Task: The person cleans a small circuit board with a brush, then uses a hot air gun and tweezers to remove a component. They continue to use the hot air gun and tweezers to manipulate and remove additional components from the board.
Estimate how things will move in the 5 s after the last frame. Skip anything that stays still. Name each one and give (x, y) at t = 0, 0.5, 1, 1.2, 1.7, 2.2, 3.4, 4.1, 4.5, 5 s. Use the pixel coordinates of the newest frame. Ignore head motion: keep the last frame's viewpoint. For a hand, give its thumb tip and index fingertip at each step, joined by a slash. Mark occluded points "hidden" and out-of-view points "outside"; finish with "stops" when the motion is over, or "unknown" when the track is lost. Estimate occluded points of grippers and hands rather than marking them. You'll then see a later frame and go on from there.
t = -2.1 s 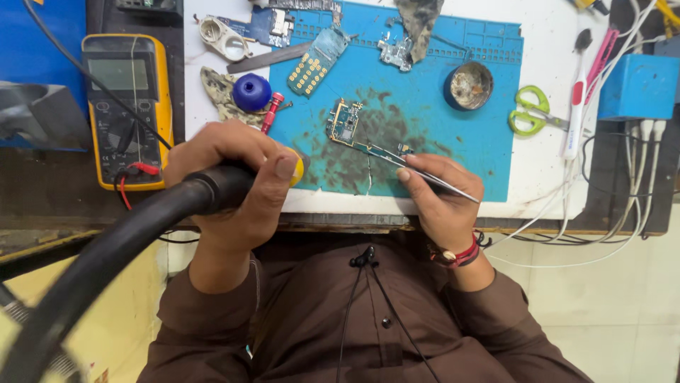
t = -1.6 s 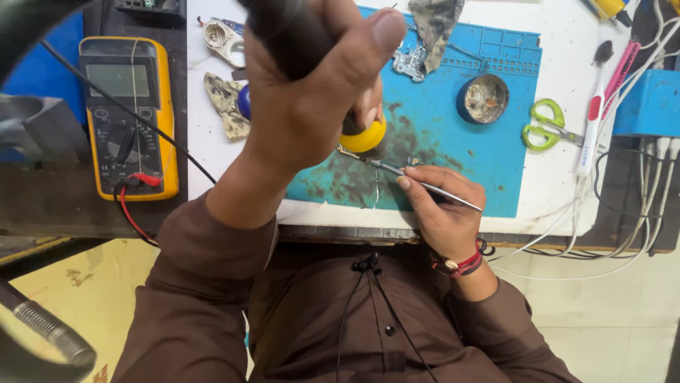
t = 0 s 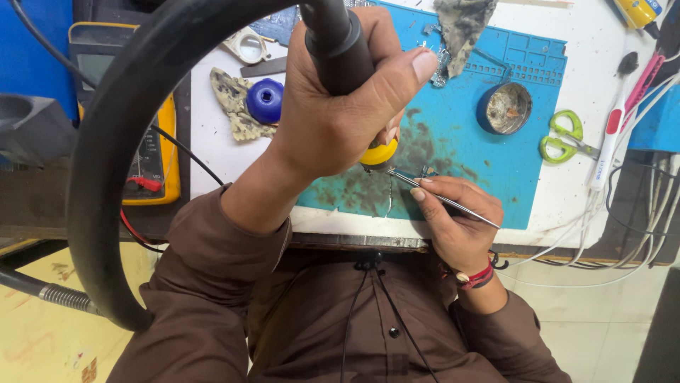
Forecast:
black hot air gun with yellow collar: (351, 72) (347, 73) (337, 67) (336, 66) (333, 66) (331, 67) (339, 92) (332, 92) (303, 76) (307, 74)
left hand: (424, 63)/(383, 97) (421, 59)/(379, 90) (411, 49)/(375, 83) (409, 49)/(375, 81) (407, 52)/(373, 84) (404, 48)/(374, 79) (405, 104)/(366, 108) (394, 101)/(356, 115) (362, 66)/(344, 88) (367, 67)/(347, 92)

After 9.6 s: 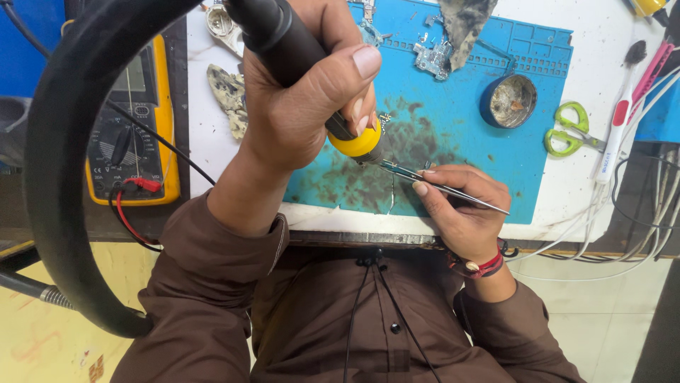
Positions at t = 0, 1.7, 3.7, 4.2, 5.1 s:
black hot air gun with yellow collar: (301, 66) hidden outside outside (6, 171)
metal tweezers: hidden (445, 188) outside (543, 167) (481, 189)

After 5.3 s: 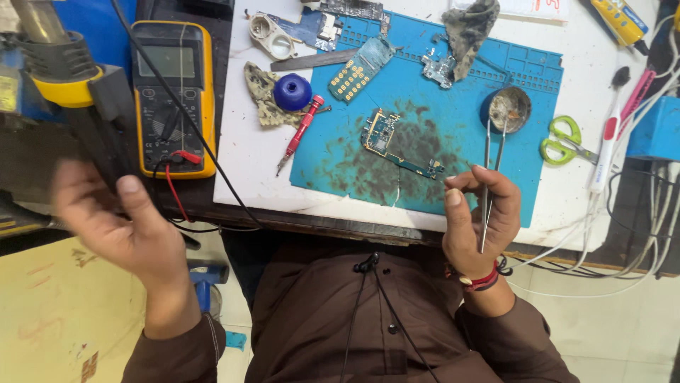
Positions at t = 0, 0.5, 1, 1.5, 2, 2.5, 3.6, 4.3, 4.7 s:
metal tweezers: (489, 183) (474, 180) (450, 194) (446, 192) (446, 194) (449, 177) (438, 188) stops
left hand: (122, 186)/(94, 177) (310, 201)/(298, 194) (380, 180)/(376, 162) (383, 179)/(379, 160) (383, 180)/(379, 161) (384, 180)/(375, 158) (390, 192)/(379, 169) stops
right hand: (460, 193)/(479, 172) (461, 182)/(475, 148) (430, 185)/(435, 169) (430, 186)/(434, 171) (428, 187)/(433, 173) (437, 182)/(444, 160) (430, 187)/(436, 172) stops

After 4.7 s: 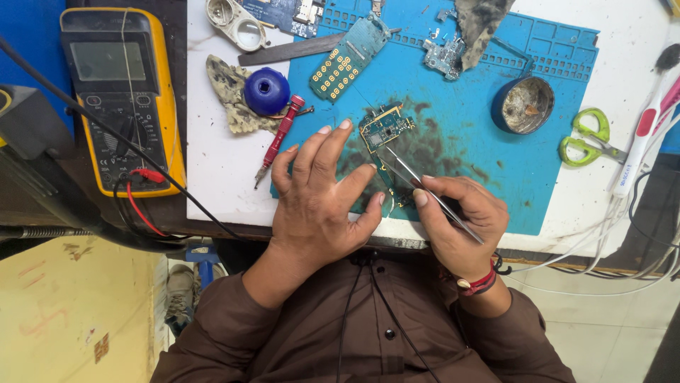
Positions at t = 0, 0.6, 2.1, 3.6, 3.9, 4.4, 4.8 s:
metal tweezers: (431, 195) (429, 194) (402, 203) (451, 183) (448, 181) stops
small L-shaped circuit board: (384, 131) (381, 130) (379, 130) (405, 142) stops
left hand: (379, 196)/(368, 171) (378, 195)/(367, 170) (368, 191)/(355, 172) (383, 186)/(362, 158) stops
right hand: (421, 191)/(428, 178) (420, 191)/(426, 178) (397, 212)/(394, 197) (426, 170)/(435, 160) stops

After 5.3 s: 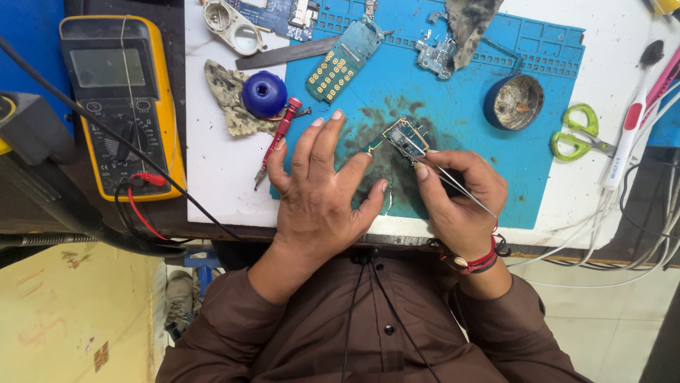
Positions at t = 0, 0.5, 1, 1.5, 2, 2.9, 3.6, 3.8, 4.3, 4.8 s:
metal tweezers: (447, 177) (443, 177) (441, 178) (444, 177) (465, 169) (568, 138) (570, 138) (563, 135) (569, 138) (455, 180)
right hand: (423, 166)/(431, 155) (421, 167)/(428, 158) (420, 167)/(427, 158) (422, 166)/(429, 156) (448, 164)/(464, 149) (551, 127)/(567, 118) (554, 129)/(570, 119) (546, 128)/(563, 117) (553, 132)/(569, 120) (439, 176)/(448, 162)

